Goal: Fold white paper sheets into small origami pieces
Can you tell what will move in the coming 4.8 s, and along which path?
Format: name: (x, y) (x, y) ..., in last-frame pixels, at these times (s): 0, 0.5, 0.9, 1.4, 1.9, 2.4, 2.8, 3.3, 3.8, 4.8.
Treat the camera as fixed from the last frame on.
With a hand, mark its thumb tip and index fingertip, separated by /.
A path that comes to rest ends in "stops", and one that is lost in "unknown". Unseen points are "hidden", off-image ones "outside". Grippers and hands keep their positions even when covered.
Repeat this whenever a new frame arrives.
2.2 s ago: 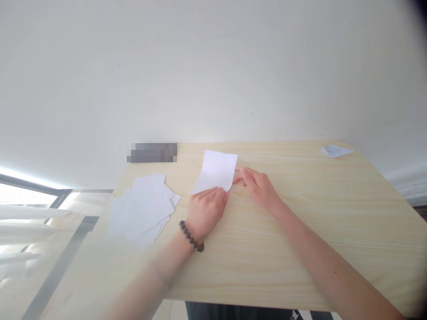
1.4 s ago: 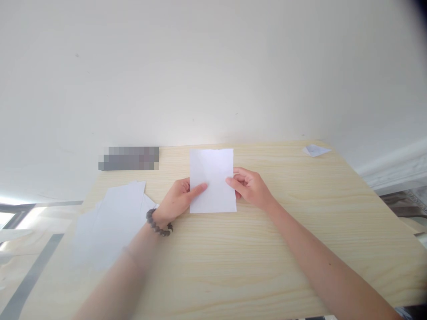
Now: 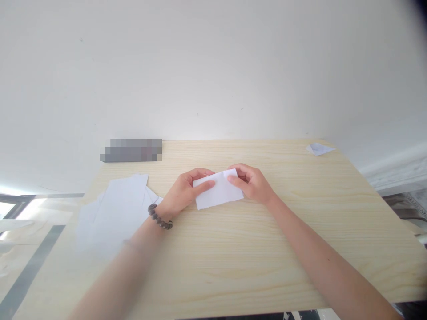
white paper sheet: (218, 189) (217, 188) (218, 188) (218, 188) (216, 190) (217, 192) (217, 193) (218, 192) (219, 195) (214, 199)
left hand: (215, 181)/(216, 177) (213, 178)/(212, 175) (213, 179)/(211, 175) (213, 180)/(211, 174) (213, 177)/(213, 179) (215, 179)/(215, 181) (214, 177)/(214, 181) (213, 177)/(213, 182) (216, 179)/(214, 185) (213, 182)/(211, 186)
right hand: (232, 176)/(227, 175) (230, 179)/(226, 178) (230, 180)/(226, 177) (230, 180)/(226, 172) (227, 182)/(223, 176) (223, 178)/(223, 181) (224, 177)/(223, 182) (225, 178)/(224, 180) (225, 180)/(223, 181) (230, 186)/(230, 189)

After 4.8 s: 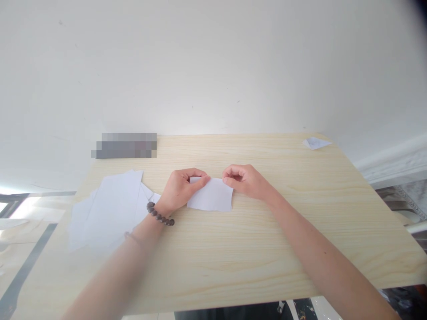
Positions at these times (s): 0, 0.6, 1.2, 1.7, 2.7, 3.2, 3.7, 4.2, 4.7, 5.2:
white paper sheet: (211, 194) (214, 189) (220, 192) (237, 179) (216, 187) (224, 188) (222, 189) (218, 179) (213, 181) (213, 181)
left hand: (210, 177)/(207, 181) (209, 175)/(208, 179) (209, 180)/(210, 185) (204, 177)/(207, 183) (204, 174)/(204, 181) (204, 179)/(205, 185) (212, 184)/(217, 177) (207, 182)/(212, 171) (206, 180)/(209, 166) (206, 180)/(211, 166)
right hand: (226, 181)/(227, 184) (229, 173)/(225, 175) (225, 177)/(223, 181) (240, 166)/(239, 172) (238, 165)/(231, 168) (232, 170)/(231, 176) (227, 174)/(229, 174) (227, 174)/(226, 161) (230, 175)/(216, 171) (232, 176)/(216, 173)

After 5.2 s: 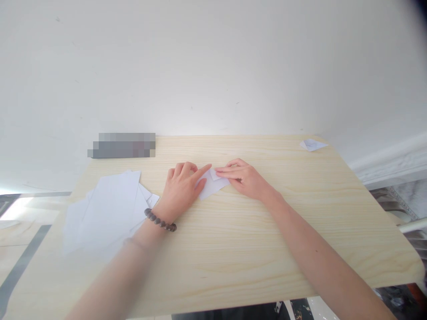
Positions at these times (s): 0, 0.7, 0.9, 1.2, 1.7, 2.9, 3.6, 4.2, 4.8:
white paper sheet: (211, 182) (212, 183) (212, 182) (213, 183) (211, 189) (216, 197) (217, 203) (211, 210) (208, 207)
left hand: (205, 181)/(210, 167) (204, 182)/(211, 170) (204, 181)/(212, 170) (206, 181)/(211, 171) (208, 179)/(204, 178) (214, 181)/(212, 189) (215, 184)/(214, 193) (216, 190)/(215, 196) (212, 188)/(211, 194)
right hand: (231, 177)/(215, 174) (232, 177)/(216, 176) (233, 176)/(221, 178) (236, 174)/(231, 183) (222, 179)/(222, 175) (224, 179)/(235, 189) (225, 182)/(233, 190) (222, 190)/(224, 196) (233, 189)/(232, 194)

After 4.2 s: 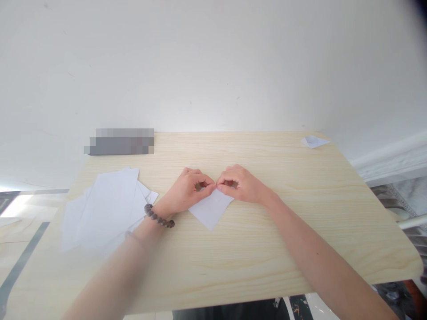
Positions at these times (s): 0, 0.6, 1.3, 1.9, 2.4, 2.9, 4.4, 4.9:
white paper sheet: (211, 207) (208, 205) (208, 203) (216, 199) (220, 200) (210, 199) (211, 164) (217, 162)
left hand: (216, 187)/(214, 193) (212, 186)/(210, 192) (209, 184)/(207, 190) (208, 185)/(209, 190) (207, 181)/(210, 189) (209, 182)/(207, 192) (204, 176)/(208, 174) (213, 189)/(217, 170)
right hand: (221, 187)/(223, 193) (232, 187)/(232, 192) (236, 183)/(236, 190) (223, 184)/(225, 191) (227, 184)/(229, 190) (234, 185)/(238, 192) (228, 185)/(219, 174) (229, 166)/(229, 169)

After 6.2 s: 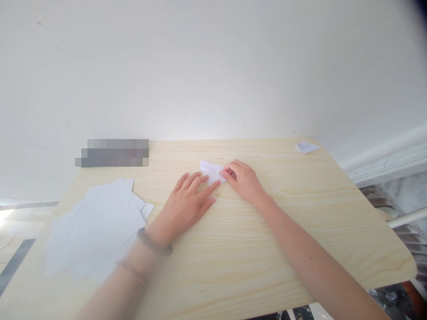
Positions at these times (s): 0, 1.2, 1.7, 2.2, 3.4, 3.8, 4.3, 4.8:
right hand: (224, 172)/(224, 176) (223, 173)/(223, 174) (223, 173)/(223, 173) (223, 174)/(222, 172) (227, 176)/(224, 168) (221, 183)/(222, 168) (238, 172)/(226, 163) (222, 182)/(221, 167)

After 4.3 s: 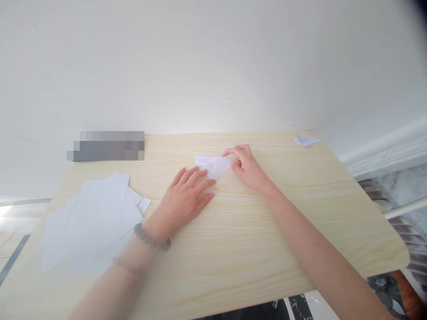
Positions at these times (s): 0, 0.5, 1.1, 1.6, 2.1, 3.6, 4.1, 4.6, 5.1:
white paper sheet: (213, 165) (213, 165) (213, 165) (213, 166) (209, 169) (210, 177) stops
left hand: (212, 196)/(215, 184) (212, 196)/(215, 183) (212, 196)/(215, 183) (212, 195)/(215, 183) (209, 191)/(216, 180) (202, 182)/(202, 163) (202, 182)/(200, 166) (202, 182)/(206, 172) (202, 186)/(208, 181)
right hand: (236, 165)/(224, 156) (221, 176)/(220, 161) (234, 165)/(224, 152) (227, 171)/(221, 154) (216, 179)/(215, 161) (218, 179)/(212, 165) (219, 179)/(208, 167) (217, 181)/(210, 174) (218, 183)/(211, 181)

